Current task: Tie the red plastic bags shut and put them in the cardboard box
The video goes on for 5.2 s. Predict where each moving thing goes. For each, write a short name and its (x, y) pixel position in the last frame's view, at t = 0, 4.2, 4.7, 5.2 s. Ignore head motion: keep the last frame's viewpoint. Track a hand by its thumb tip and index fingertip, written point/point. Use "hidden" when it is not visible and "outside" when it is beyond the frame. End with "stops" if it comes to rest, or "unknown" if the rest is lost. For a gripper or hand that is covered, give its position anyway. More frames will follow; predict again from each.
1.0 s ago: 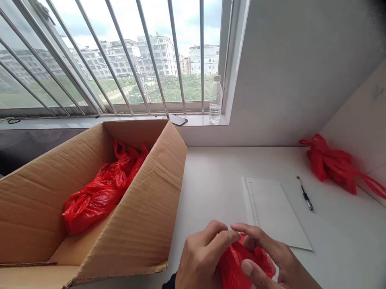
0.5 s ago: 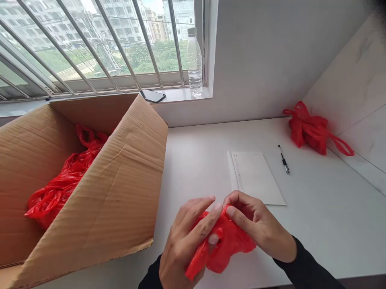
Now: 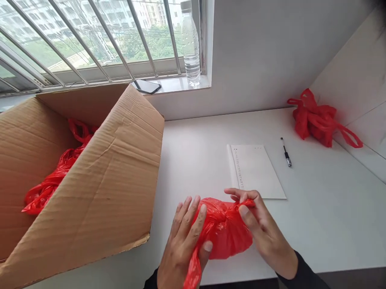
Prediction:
red plastic bag: (306, 116) (306, 116) (306, 116) (230, 150)
right hand: (242, 208)/(237, 206) (267, 161)/(258, 165) (285, 115)/(289, 113) (252, 175)/(244, 159)

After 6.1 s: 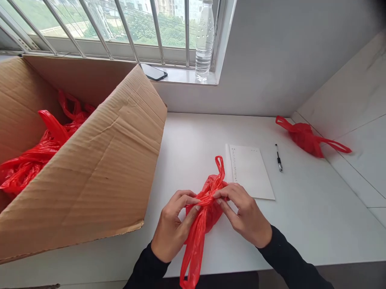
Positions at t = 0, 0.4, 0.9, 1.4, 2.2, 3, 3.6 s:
red plastic bag: (205, 209) (207, 202) (207, 200) (208, 210) (215, 208) (221, 208) (220, 227)
left hand: (198, 206)/(203, 205) (193, 197)/(197, 195) (205, 206)/(211, 204) (194, 204)/(197, 206) (201, 196)/(202, 188) (199, 214)/(200, 210) (216, 216)/(209, 199)
right hand: (223, 200)/(216, 201) (234, 195)/(231, 196) (220, 204)/(214, 195) (236, 193)/(236, 198) (244, 191)/(243, 190) (241, 218)/(233, 213) (247, 228)/(232, 232)

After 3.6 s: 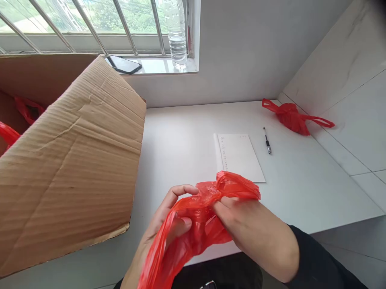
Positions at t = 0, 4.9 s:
right hand: (235, 216)/(221, 222) (231, 218)/(204, 211)

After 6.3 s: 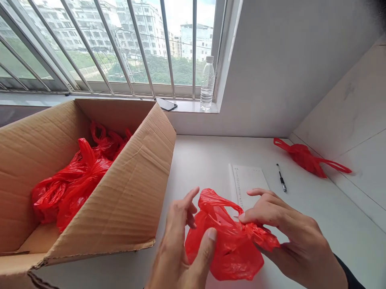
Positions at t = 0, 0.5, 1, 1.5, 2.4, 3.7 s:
red plastic bag: (228, 245) (230, 241) (249, 241) (244, 250) (229, 236) (218, 235)
left hand: (215, 231)/(199, 192) (201, 188)/(211, 214) (234, 194)/(250, 209) (273, 250)/(257, 274) (216, 218)/(235, 201) (190, 243)/(197, 215)
right hand: (255, 229)/(244, 226) (269, 222)/(252, 207) (279, 233)/(271, 223) (267, 244)/(248, 224) (238, 197)/(220, 196) (249, 201)/(247, 205)

